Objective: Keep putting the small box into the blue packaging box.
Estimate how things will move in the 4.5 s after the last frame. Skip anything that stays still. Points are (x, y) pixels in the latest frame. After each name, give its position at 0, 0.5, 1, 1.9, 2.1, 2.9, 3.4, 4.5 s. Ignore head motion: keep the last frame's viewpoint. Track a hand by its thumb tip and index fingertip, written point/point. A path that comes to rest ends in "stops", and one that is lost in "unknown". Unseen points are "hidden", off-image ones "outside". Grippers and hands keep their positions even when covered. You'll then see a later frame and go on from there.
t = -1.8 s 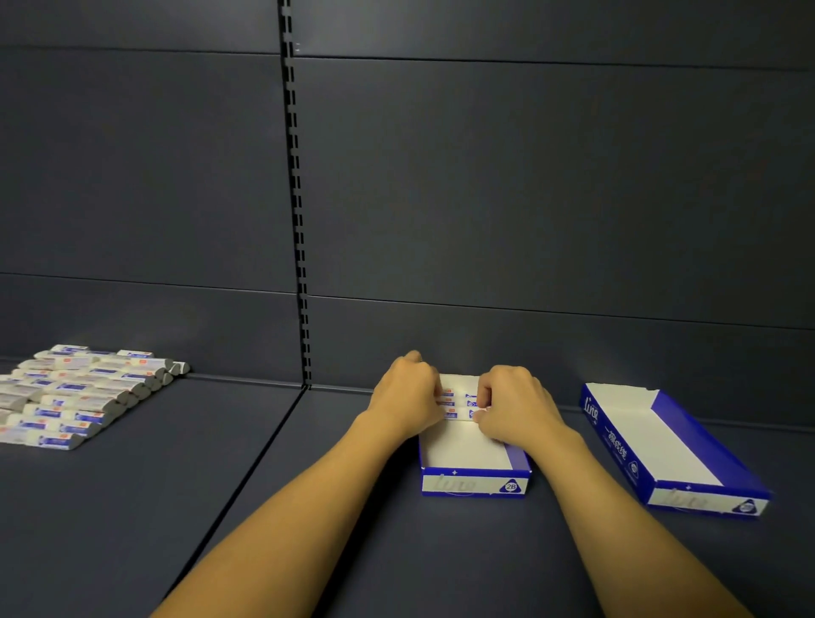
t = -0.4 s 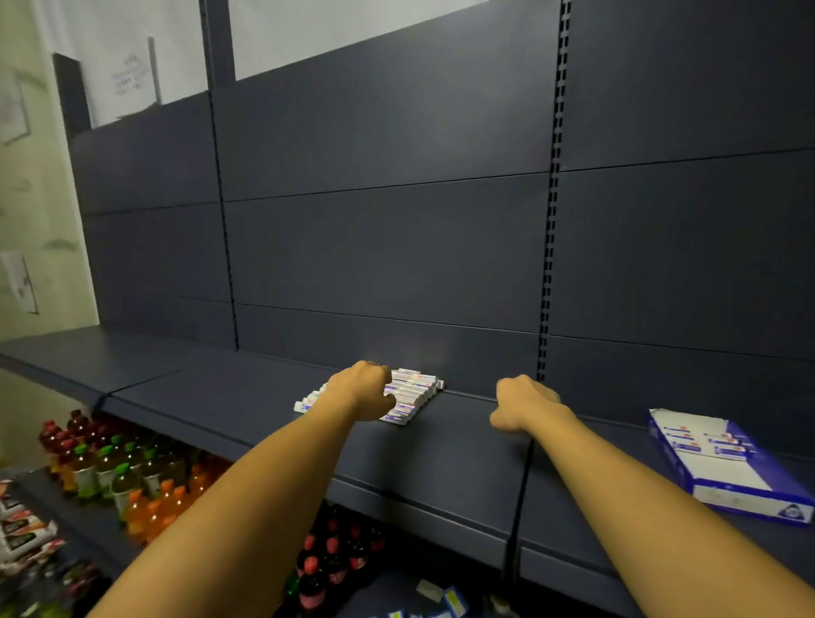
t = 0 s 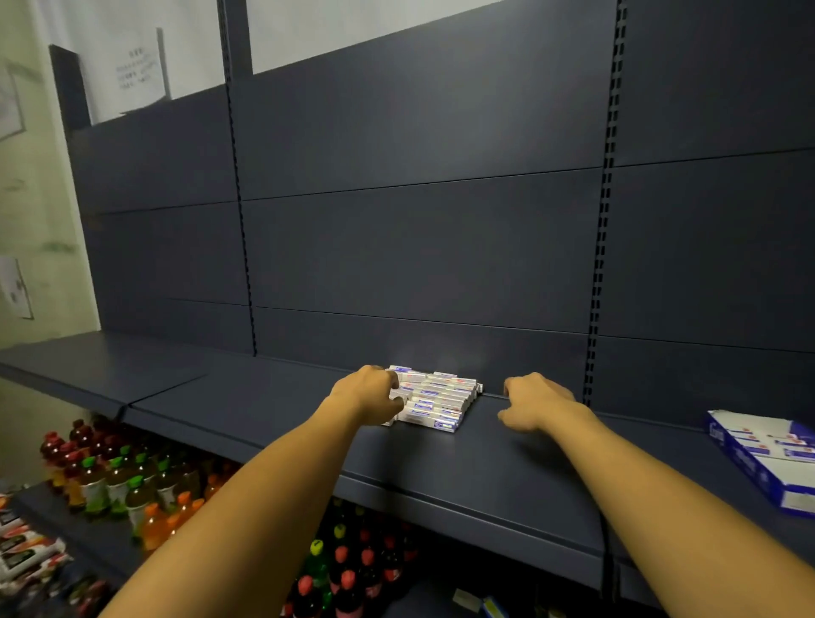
small white and blue box: hidden hidden hidden (416, 393) (410, 389) (490, 392) (578, 404) (752, 402)
small white and blue box: (444, 426) (444, 426) (444, 426) (438, 424) (440, 427) (576, 407) (739, 458) outside
left hand: (400, 399)/(396, 382) (366, 378)/(385, 372) (412, 391)/(421, 394) (405, 389)/(412, 387) (394, 381)/(408, 384) (475, 385)/(488, 387) (554, 395)/(565, 400) (735, 396)/(738, 395)
right hand: (510, 410)/(511, 401) (465, 383)/(464, 376) (453, 387)/(447, 377) (432, 429)/(439, 418) (441, 428)/(443, 416) (583, 406)/(587, 398) (769, 467)/(763, 447) outside

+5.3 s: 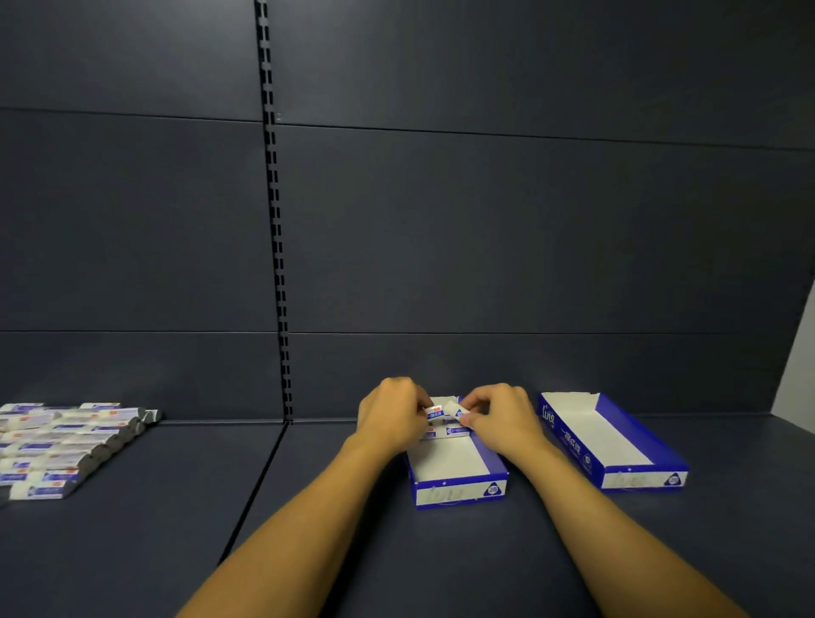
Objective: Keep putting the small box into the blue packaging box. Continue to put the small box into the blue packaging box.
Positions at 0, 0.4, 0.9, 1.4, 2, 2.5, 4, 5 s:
small white and blue box: (434, 412) (429, 431) (429, 441) (427, 442) (427, 444) (428, 443) hidden hidden
small white and blue box: (458, 412) (454, 412) (451, 419) (450, 434) (448, 441) (449, 440) hidden hidden
left hand: (417, 408)/(429, 407) (414, 426)/(423, 422) (418, 432)/(416, 427) (418, 431)/(413, 424) (419, 428)/(414, 422) (421, 428)/(416, 422) outside outside
right hand: (461, 414)/(462, 408) (460, 419)/(461, 411) (456, 417)/(454, 408) (459, 431)/(454, 427) (450, 432)/(447, 421) (457, 433)/(452, 432) (78, 488)/(88, 482) outside

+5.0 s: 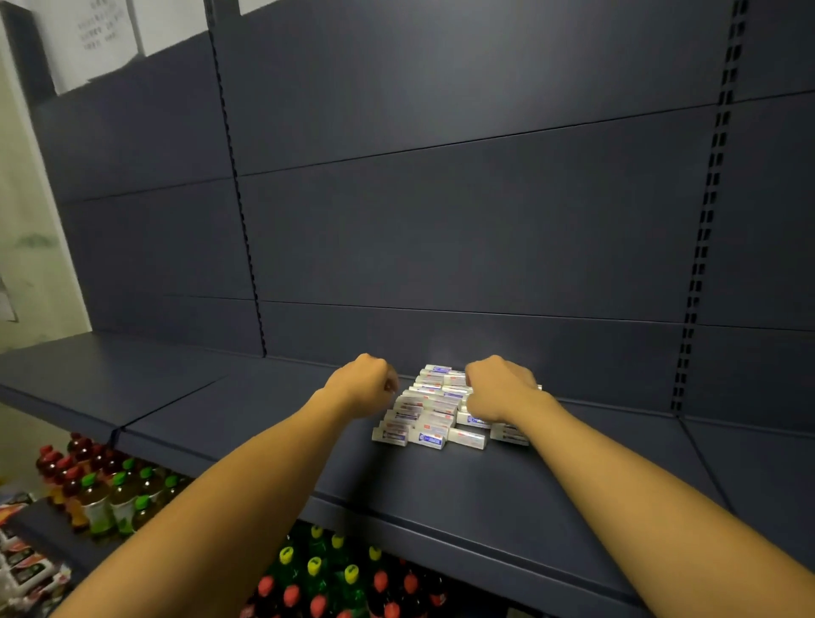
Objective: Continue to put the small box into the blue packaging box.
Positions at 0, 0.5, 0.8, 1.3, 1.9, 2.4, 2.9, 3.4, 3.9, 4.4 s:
small white and blue box: hidden hidden (408, 420) (395, 396) (418, 371) (517, 398) (646, 426) outside outside outside
small white and blue box: (429, 438) (429, 438) (429, 438) (424, 438) (461, 414) (592, 427) (761, 479) outside outside outside
left hand: (386, 389)/(393, 391) (398, 410)/(400, 411) (396, 419)/(401, 415) (386, 396)/(388, 391) (409, 374)/(414, 370) (502, 395)/(510, 394) (624, 429)/(633, 425) outside outside outside
right hand: (482, 396)/(477, 389) (432, 407)/(429, 398) (433, 418)/(430, 412) (420, 443)/(425, 432) (469, 408)/(467, 402) (600, 437)/(599, 428) (775, 493)/(787, 488) outside outside outside

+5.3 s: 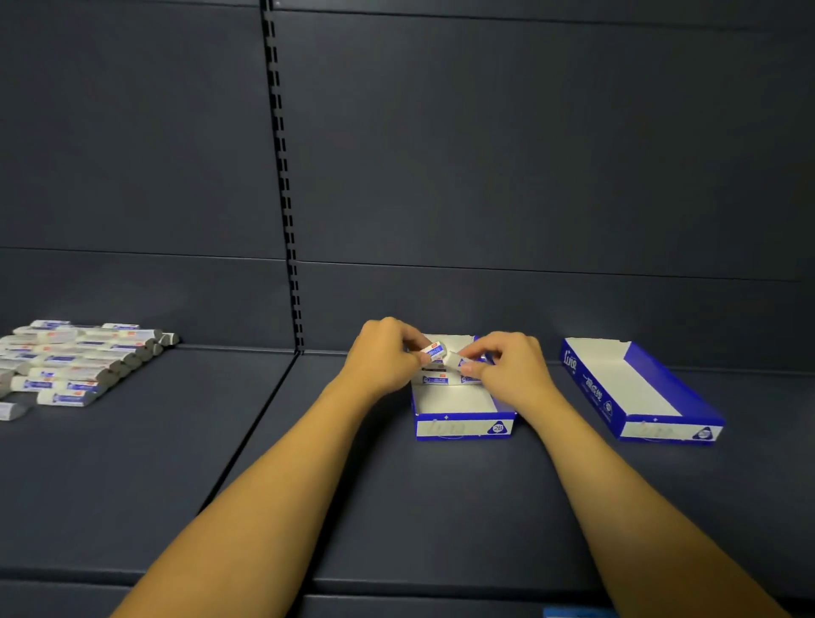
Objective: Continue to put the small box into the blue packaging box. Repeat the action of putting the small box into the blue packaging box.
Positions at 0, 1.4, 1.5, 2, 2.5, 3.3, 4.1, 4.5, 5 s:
small white and blue box: (433, 353) (435, 387) (434, 388) (434, 389) (427, 387) hidden hidden hidden hidden
small white and blue box: (457, 363) (456, 379) (455, 381) (456, 390) (457, 389) hidden hidden hidden hidden
left hand: (425, 353)/(428, 346) (426, 380)/(428, 372) (426, 381)/(429, 369) (420, 377)/(428, 372) (392, 358)/(414, 356) (159, 373)/(164, 374) outside outside outside
right hand: (462, 364)/(459, 354) (461, 378)/(463, 370) (461, 381)/(464, 373) (460, 387)/(461, 379) (464, 383)/(463, 374) (341, 399)/(334, 379) (35, 438)/(42, 427) outside outside/(11, 351)

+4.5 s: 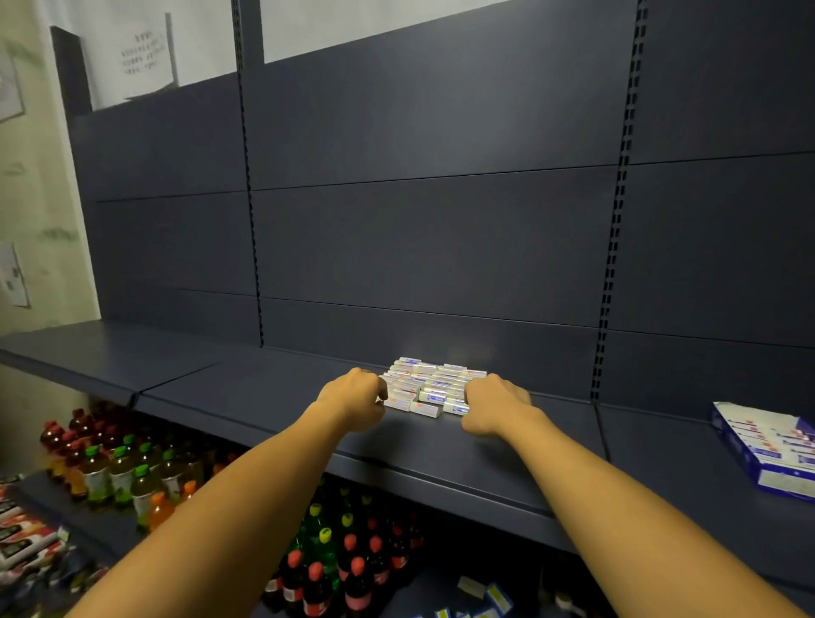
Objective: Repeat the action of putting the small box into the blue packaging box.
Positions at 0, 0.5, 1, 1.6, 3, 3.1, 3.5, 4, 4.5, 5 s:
small white and blue box: hidden hidden hidden (402, 398) (395, 386) (396, 382) (413, 388) (456, 399) (544, 421) (672, 440)
small white and blue box: (433, 398) (433, 398) (433, 398) (431, 398) (442, 403) (451, 399) (473, 407) (534, 428) (642, 472) (782, 503)
left hand: (380, 403)/(384, 395) (368, 373)/(379, 372) (393, 395)/(399, 390) (390, 407)/(396, 400) (389, 394)/(391, 382) (393, 391)/(394, 378) (410, 402)/(406, 386) (455, 411)/(448, 396) (537, 428)/(533, 416) (662, 444)/(658, 435)
right hand: (475, 413)/(474, 410) (451, 379)/(447, 373) (444, 391)/(436, 392) (439, 400)/(430, 405) (432, 408)/(434, 397) (432, 403)/(434, 393) (459, 414)/(462, 404) (520, 432)/(530, 423) (654, 476)/(649, 467) (803, 510)/(812, 498)

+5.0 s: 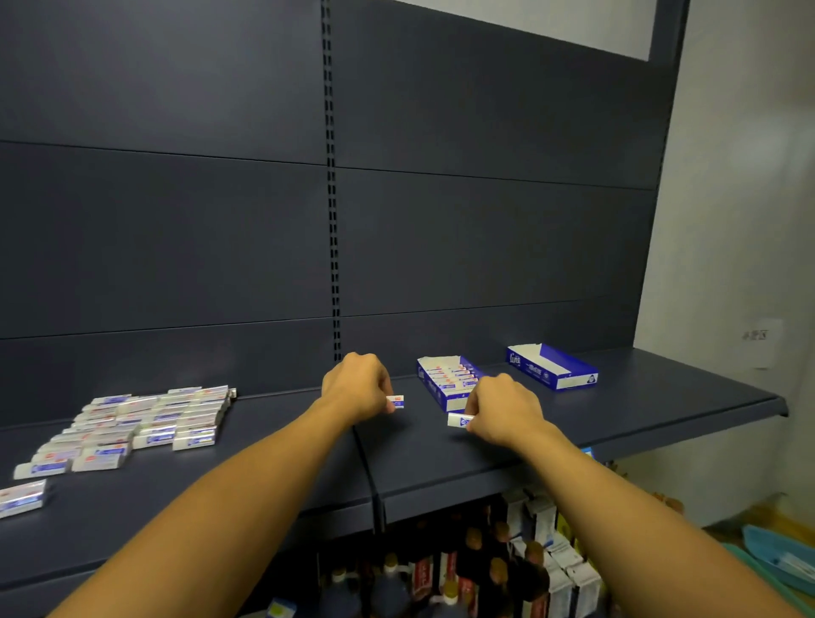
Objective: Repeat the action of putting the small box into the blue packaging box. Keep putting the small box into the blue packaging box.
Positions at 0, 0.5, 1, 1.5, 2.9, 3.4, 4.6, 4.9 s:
small white and blue box: (395, 401) (426, 361) (446, 365) (451, 372) (453, 389) (453, 390) (451, 390) hidden
small white and blue box: (458, 420) (472, 363) (468, 363) (466, 368) (468, 384) (467, 387) (473, 387) hidden
left hand: (389, 407)/(386, 400) (426, 369)/(417, 365) (442, 369)/(439, 365) (449, 373)/(445, 369) (446, 386)/(444, 379) (446, 387)/(441, 381) (413, 363)/(415, 360) (360, 364)/(354, 366)
right hand: (468, 422)/(471, 411) (481, 365)/(479, 359) (469, 369)/(470, 364) (468, 372)/(467, 365) (469, 384)/(464, 376) (468, 389)/(466, 381) (458, 358)/(456, 358) (428, 371)/(423, 368)

